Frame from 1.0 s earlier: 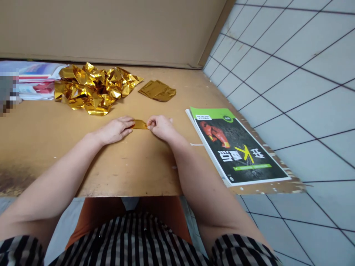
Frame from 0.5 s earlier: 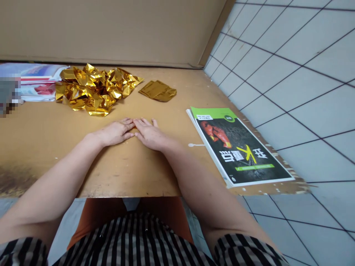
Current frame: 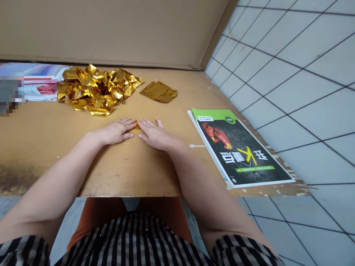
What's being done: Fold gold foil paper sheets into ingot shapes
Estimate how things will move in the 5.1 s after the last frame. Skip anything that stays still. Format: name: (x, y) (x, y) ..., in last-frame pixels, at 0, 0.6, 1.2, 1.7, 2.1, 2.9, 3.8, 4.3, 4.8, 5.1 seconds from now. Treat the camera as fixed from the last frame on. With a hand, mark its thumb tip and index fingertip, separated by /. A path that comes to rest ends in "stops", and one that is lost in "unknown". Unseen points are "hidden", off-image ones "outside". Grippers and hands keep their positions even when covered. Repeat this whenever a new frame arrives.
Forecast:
left hand: (132, 135)/(136, 124) (127, 136)/(133, 125) (121, 134)/(127, 127) (119, 133)/(120, 133) (122, 130)/(121, 130) (123, 122)/(123, 123) (128, 125)/(134, 126) (132, 131)/(136, 132) (132, 131)/(136, 130) (130, 131)/(133, 132)

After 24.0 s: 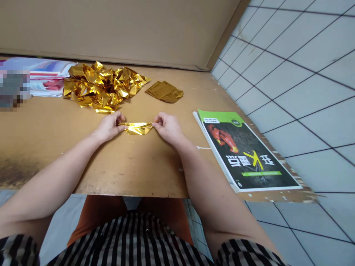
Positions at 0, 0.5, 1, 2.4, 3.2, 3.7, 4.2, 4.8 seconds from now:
folded gold foil paper: (139, 128) (137, 124) (136, 122) (136, 116) (137, 120) stops
left hand: (127, 128)/(123, 123) (126, 125)/(121, 125) (124, 121)/(122, 121) (124, 117)/(122, 115) (123, 119)/(123, 119) stops
right hand: (153, 124)/(153, 125) (148, 122)/(147, 121) (148, 121)/(146, 125) (148, 120)/(144, 116) stops

